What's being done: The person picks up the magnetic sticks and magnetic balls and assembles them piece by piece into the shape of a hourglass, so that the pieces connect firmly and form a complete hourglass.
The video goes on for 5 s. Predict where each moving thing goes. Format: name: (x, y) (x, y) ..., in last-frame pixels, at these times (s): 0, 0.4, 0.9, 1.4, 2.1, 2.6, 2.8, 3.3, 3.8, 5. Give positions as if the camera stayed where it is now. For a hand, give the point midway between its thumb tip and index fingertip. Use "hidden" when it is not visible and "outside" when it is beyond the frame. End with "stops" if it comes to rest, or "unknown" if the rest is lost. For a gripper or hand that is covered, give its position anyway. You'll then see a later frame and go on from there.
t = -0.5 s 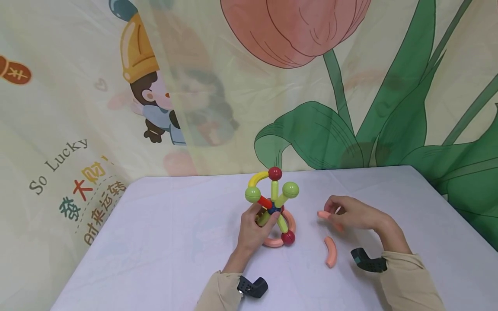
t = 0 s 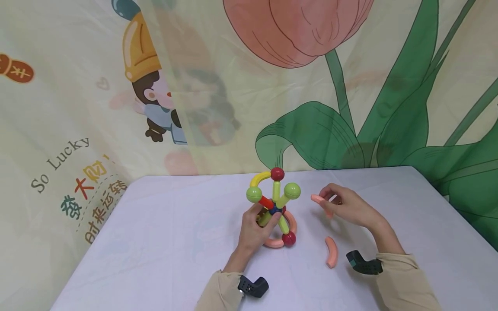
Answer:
pink curved magnetic stick: (324, 204) (316, 195) (311, 191) (308, 190) (305, 188) (300, 185) (300, 185) (299, 184) (291, 177) (282, 171)
left hand: (277, 210) (279, 212) (280, 215) (281, 217) (282, 215) (281, 214) (281, 213) (281, 211) (276, 204) (269, 200)
right hand: (317, 202) (312, 193) (307, 189) (304, 188) (306, 187) (303, 187) (303, 187) (305, 186) (306, 187) (322, 250)

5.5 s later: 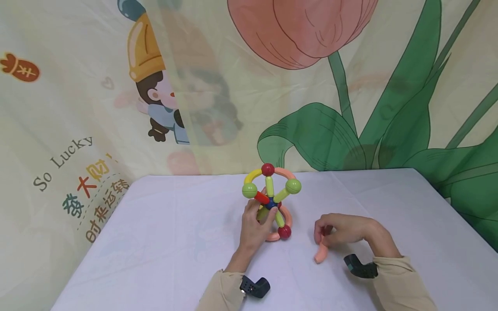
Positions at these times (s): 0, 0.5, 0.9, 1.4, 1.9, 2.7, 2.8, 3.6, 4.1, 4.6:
pink curved magnetic stick: (323, 249) (322, 247) (309, 242) (298, 225) (293, 209) (286, 205) (285, 205) (275, 207) stops
right hand: (320, 245) (316, 252) (306, 246) (295, 229) (289, 215) (285, 211) (284, 210) (273, 212) stops

